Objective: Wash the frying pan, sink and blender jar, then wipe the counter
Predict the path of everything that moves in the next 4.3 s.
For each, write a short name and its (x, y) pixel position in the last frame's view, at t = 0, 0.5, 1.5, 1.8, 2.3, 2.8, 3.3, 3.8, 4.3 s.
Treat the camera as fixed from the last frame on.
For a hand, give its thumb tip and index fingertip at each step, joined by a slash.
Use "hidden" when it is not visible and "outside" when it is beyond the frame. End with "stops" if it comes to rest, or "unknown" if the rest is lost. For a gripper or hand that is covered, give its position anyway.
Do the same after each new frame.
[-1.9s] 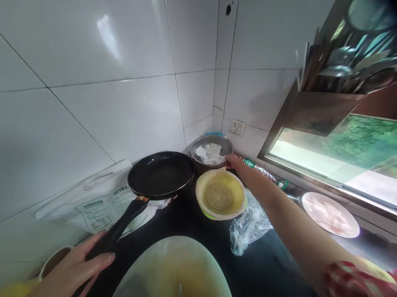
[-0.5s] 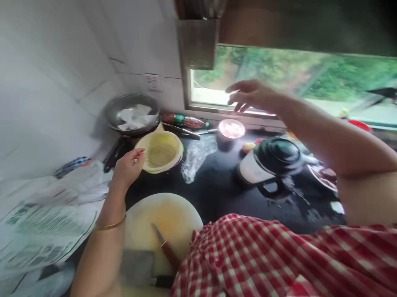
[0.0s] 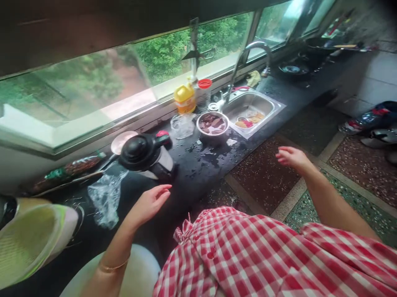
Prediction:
left hand: (168, 193)/(170, 188) (235, 148)/(234, 143) (246, 112)/(242, 113) (243, 114)/(241, 115) (244, 117)/(244, 120) (242, 116)/(241, 118) (253, 107)/(250, 109) (251, 106)/(247, 109) (247, 108)/(248, 109)
right hand: (278, 152)/(276, 150) (344, 199)/(342, 200) (345, 151)/(341, 157) (314, 107)/(310, 110) (251, 107)/(246, 109) (256, 113)/(254, 114) (254, 112)/(253, 115) (256, 111)/(256, 114) (257, 108)/(255, 112)

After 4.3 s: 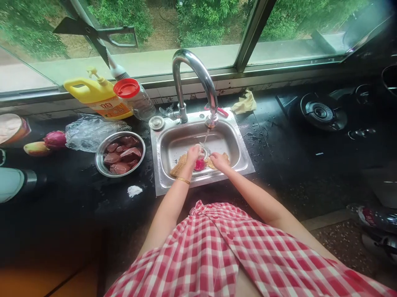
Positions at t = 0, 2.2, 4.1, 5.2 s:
small metal knife: (206, 152) (203, 147) (203, 143) (207, 144)
right hand: (211, 156)/(208, 159) (206, 153)/(202, 148) (210, 152)/(206, 148) (213, 149)/(210, 153)

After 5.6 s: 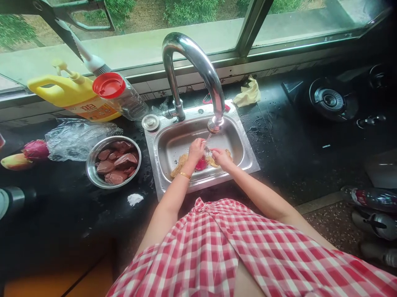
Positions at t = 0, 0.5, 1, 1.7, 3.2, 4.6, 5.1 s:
small metal knife: (208, 150) (204, 141) (210, 148) (200, 144) (141, 189) hidden hidden
wet greyish rag: (206, 153) (202, 149) (198, 145) (203, 152) hidden hidden (179, 151)
right hand: (210, 150)/(208, 152) (210, 149)/(209, 149) (211, 151)/(209, 150) (204, 150)/(208, 153) (151, 200)/(153, 184) unknown

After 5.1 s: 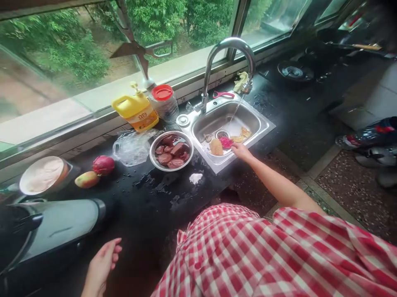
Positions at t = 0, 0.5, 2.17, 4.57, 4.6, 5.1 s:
tan loofah sponge: (216, 147) (224, 135) (261, 115) stops
crumpled white wipe: (195, 178) (199, 174) hidden (231, 131) (232, 130) (245, 142)
left hand: (120, 239)/(123, 238) (200, 176)/(195, 172) unknown
right hand: (231, 147)/(228, 147) (229, 137)/(223, 130) (266, 122)/(265, 110) (267, 121)/(266, 108) stops

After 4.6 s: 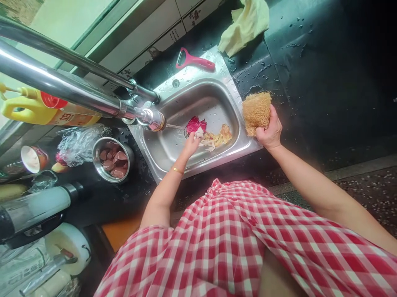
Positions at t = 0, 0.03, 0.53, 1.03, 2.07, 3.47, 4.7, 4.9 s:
tan loofah sponge: (256, 112) (257, 112) (258, 111) (259, 112) (255, 113) (255, 113) (246, 113) (246, 114)
crumpled white wipe: (199, 133) (200, 134) (202, 163) (178, 133) (174, 116) (219, 92) (199, 121) (209, 103)
left hand: (203, 139)/(203, 137) (204, 139)/(204, 136) (199, 163)/(200, 168) (172, 131)/(171, 129) (169, 113)/(168, 110) (220, 93)/(221, 84) (191, 115)/(190, 107) (206, 110)/(204, 104)
right hand: (259, 130)/(269, 104) (259, 130)/(269, 104) (260, 130)/(270, 103) (261, 129)/(271, 104) (258, 129)/(268, 105) (260, 128)/(269, 105) (249, 130)/(256, 110) (249, 130)/(255, 109)

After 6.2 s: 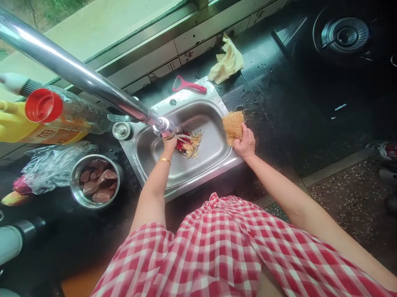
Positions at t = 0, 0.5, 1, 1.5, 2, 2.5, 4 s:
crumpled white wipe: hidden hidden (172, 142) (137, 147) (159, 150) stops
pink fruit peel: (182, 144) (186, 148) (180, 158) (180, 158) (178, 153) (194, 149) hidden
yellowish fruit peels: (192, 146) (206, 155) (179, 167) (179, 167) (186, 161) (191, 158) (194, 161)

